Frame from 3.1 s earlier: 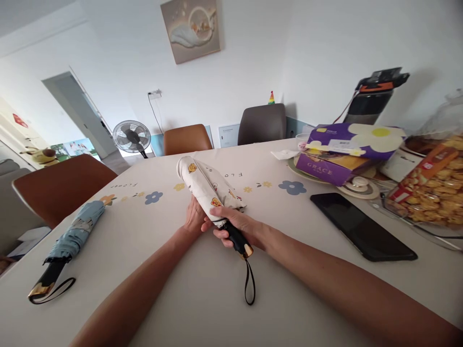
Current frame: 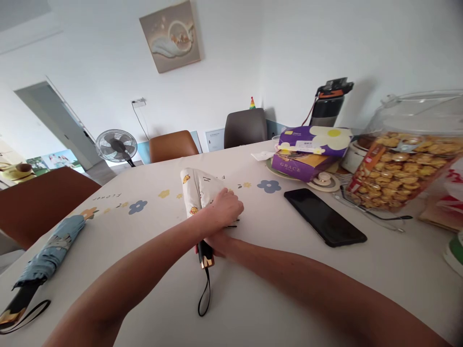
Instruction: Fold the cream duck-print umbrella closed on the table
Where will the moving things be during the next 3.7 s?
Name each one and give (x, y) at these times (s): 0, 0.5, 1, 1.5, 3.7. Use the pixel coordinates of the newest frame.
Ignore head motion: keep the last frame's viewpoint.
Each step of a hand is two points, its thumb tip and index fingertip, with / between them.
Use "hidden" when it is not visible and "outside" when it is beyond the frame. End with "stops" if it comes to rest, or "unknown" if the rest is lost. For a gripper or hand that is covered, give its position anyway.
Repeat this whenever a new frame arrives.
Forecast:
cream duck-print umbrella: (203, 204) (204, 203) (195, 204) (191, 204) (202, 198)
left hand: (232, 214)/(234, 218) (185, 183)/(189, 177) (160, 202)/(155, 201) (159, 212)/(156, 198) (199, 182)/(197, 187)
right hand: (190, 230)/(194, 232) (190, 219)/(190, 224) (188, 209)/(193, 222) (191, 208)/(195, 224) (199, 201)/(189, 210)

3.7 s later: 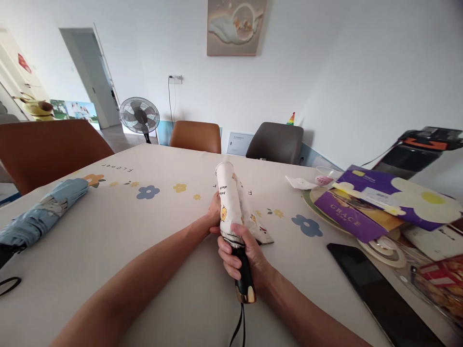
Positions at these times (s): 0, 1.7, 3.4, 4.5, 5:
cream duck-print umbrella: (232, 218) (241, 211) (237, 217) (238, 216) (244, 221)
right hand: (232, 223)/(216, 230) (244, 210)/(234, 223) (224, 222)/(219, 223) (223, 229)/(256, 204) unknown

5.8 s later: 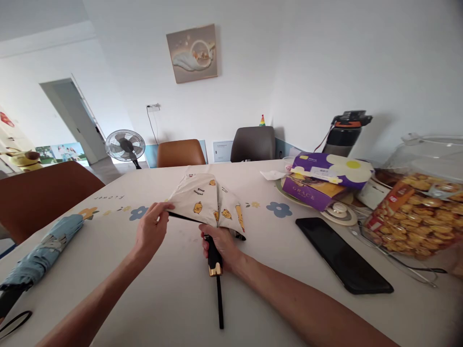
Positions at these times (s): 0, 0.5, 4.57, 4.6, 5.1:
cream duck-print umbrella: (208, 212) (210, 213) (235, 208) (234, 206) (219, 206)
left hand: (165, 211)/(174, 207) (167, 224)/(175, 218) (229, 190)/(233, 183) (223, 188)/(228, 179) (180, 206)/(193, 201)
right hand: (200, 226)/(204, 233) (206, 217)/(208, 235) (214, 215)/(217, 223) (214, 215)/(217, 223) (207, 218)/(214, 226)

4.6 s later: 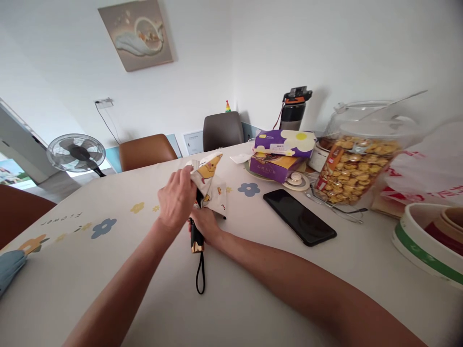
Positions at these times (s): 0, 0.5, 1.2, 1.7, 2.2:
cream duck-print umbrella: (203, 196) (189, 199) stops
left hand: (187, 180)/(191, 169) (145, 209)/(160, 201) (153, 217)/(161, 217) (162, 208)/(168, 200) (181, 179)/(177, 176)
right hand: (186, 210)/(190, 217) (178, 215)/(187, 220) (184, 208)/(189, 220) (183, 216)/(188, 225) (182, 221)/(188, 227)

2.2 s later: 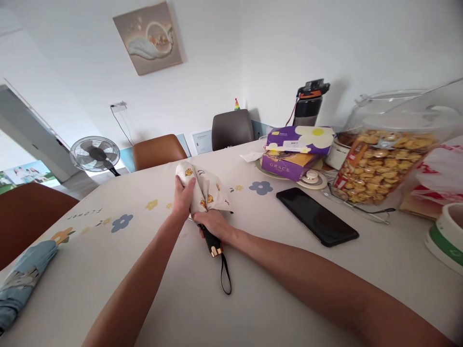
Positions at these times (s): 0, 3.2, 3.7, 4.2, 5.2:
cream duck-print umbrella: (200, 200) (209, 198) (201, 200) (202, 202) (191, 204)
left hand: (194, 177)/(189, 174) (195, 158)/(199, 157) (235, 209)/(237, 201) (225, 182)/(231, 179) (165, 219)/(163, 211)
right hand: (195, 218)/(201, 224) (194, 213)/(199, 217) (194, 211)/(205, 206) (196, 211)/(202, 216) (190, 216)/(196, 217)

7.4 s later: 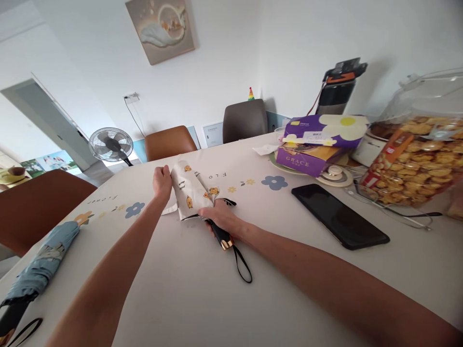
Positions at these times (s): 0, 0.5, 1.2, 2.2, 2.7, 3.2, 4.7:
cream duck-print umbrella: (197, 199) (204, 197) (203, 195) (210, 198) (210, 197) (212, 198) (201, 201)
left hand: (165, 167)/(167, 173) (205, 182)/(204, 185) (205, 183)/(202, 185) (207, 179)/(205, 183) (256, 211)/(257, 205) (227, 179)/(229, 176) (174, 171)/(173, 176)
right hand: (199, 213)/(206, 214) (202, 214)/(205, 215) (196, 207)/(197, 207) (200, 205)/(203, 212) unknown

